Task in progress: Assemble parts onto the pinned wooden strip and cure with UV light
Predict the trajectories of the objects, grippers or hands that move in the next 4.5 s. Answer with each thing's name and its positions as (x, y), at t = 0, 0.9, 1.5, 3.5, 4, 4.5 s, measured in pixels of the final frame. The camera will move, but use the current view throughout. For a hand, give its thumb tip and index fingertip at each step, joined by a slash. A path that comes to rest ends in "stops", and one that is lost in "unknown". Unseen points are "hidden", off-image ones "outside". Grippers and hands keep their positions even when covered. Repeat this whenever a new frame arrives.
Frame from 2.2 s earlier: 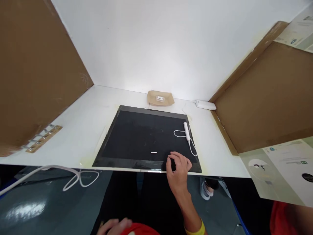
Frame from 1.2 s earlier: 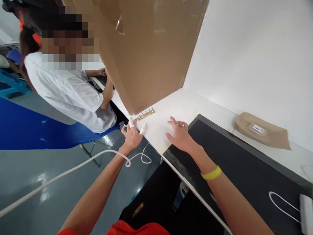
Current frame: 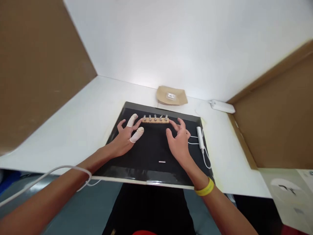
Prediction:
wooden strip with pins: (156, 120) (164, 125) (171, 130) stops
small white stick: (162, 162) (162, 162) (162, 160) (149, 158) hidden hidden
clear nail tip on a small metal stand: (145, 117) (154, 124) stops
left hand: (140, 127)/(142, 119) (153, 128)/(153, 113) (153, 130)/(153, 122) unknown
right hand: (168, 128)/(175, 116) (171, 158)/(173, 149) (164, 161)/(162, 162) (153, 158)/(144, 155) unknown

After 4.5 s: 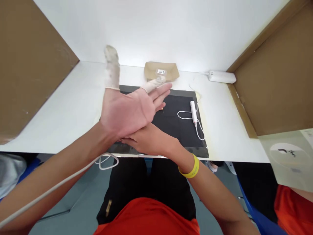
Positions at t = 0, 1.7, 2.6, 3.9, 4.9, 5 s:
small white stick: hidden hidden (172, 171) (147, 177) (153, 129) (160, 120)
clear nail tip on a small metal stand: (141, 104) (141, 104) (141, 104) (141, 106) (155, 128) (155, 127)

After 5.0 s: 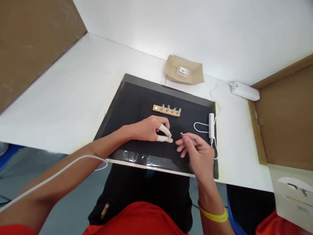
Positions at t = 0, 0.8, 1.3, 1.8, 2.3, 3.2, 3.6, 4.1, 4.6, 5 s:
small white stick: (182, 134) (179, 140) (173, 141) (177, 139) (181, 139) (168, 149) (188, 138) (196, 137) (186, 136) (172, 143)
left hand: (168, 140)/(170, 140) (170, 138)/(171, 139) (169, 138)/(170, 139) (169, 139)/(169, 139) (169, 139)/(169, 138) (168, 140)/(168, 139) (168, 140)/(169, 140) (174, 133)/(173, 133) stops
right hand: (179, 139)/(176, 140) (179, 143)/(175, 143) (174, 145)/(170, 145) (172, 148)/(166, 144) (176, 146)/(172, 142) (176, 146)/(174, 142) (179, 145)/(176, 141) (188, 142)/(186, 137) (182, 140)/(181, 138) (181, 141)/(179, 137)

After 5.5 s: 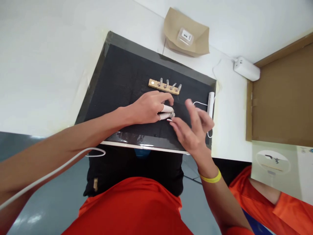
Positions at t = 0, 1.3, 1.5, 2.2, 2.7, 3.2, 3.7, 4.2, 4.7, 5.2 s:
small white stick: (170, 120) (175, 126) (170, 128) (190, 113) (192, 104) (194, 105) (199, 111) (199, 110) (186, 110) (172, 120)
left hand: (170, 112)/(170, 112) (176, 115)/(174, 114) (174, 116)/(173, 115) (171, 115)/(172, 115) (168, 115)/(170, 115) (167, 115)/(169, 116) (170, 118)/(172, 119) (168, 117)/(169, 118) (166, 117)/(167, 118) (169, 117)/(170, 118)
right hand: (178, 119)/(178, 115) (182, 123)/(180, 119) (180, 124)/(178, 120) (186, 119)/(184, 115) (186, 112)/(185, 108) (184, 114)/(184, 110) (189, 120)/(188, 115) (189, 118)/(189, 114) (183, 117)/(182, 112) (181, 119)/(181, 115)

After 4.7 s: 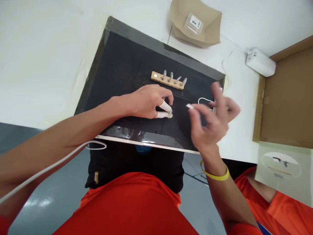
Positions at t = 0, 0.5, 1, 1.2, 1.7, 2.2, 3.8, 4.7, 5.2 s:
small white stick: (190, 106) (175, 117) (180, 118) (187, 114) (177, 115) (182, 110) hidden (198, 116) (179, 126)
clear nail tip on a small metal stand: (170, 114) (172, 113) (174, 111) (175, 110) (175, 113) (174, 113) (175, 114) (178, 116) (177, 117)
left hand: (168, 114)/(169, 114) (171, 114)/(172, 115) (173, 113)/(176, 114) (174, 113)/(177, 113) (174, 114)/(177, 115) (173, 112)/(173, 113) (172, 112)/(171, 113) (177, 117)/(180, 118) (176, 118)/(179, 119)
right hand: (187, 114)/(186, 108) (185, 116)/(184, 111) (189, 115)/(188, 111) (192, 115)/(191, 110) (189, 111)/(189, 105) (189, 108)/(191, 100) unknown

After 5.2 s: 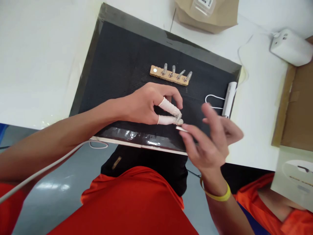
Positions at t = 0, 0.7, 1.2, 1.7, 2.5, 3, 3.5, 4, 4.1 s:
small white stick: (181, 129) (197, 119) (183, 127) (181, 128) (170, 138) (193, 119) (173, 136) (193, 119) (191, 118)
left hand: (178, 119)/(181, 121) (177, 118)/(181, 119) (176, 119)/(179, 120) (176, 118)/(179, 120) (175, 117)/(178, 120) (175, 118)/(178, 120) (175, 118)/(177, 120) (171, 117)/(172, 118) (171, 117)/(172, 118)
right hand: (187, 126)/(186, 121) (191, 125)/(191, 121) (186, 126)/(186, 123) (185, 127)/(185, 124) (177, 131)/(178, 129) (187, 127)/(187, 124) (180, 130)/(182, 126) (188, 124)/(188, 120) (187, 124)/(188, 120)

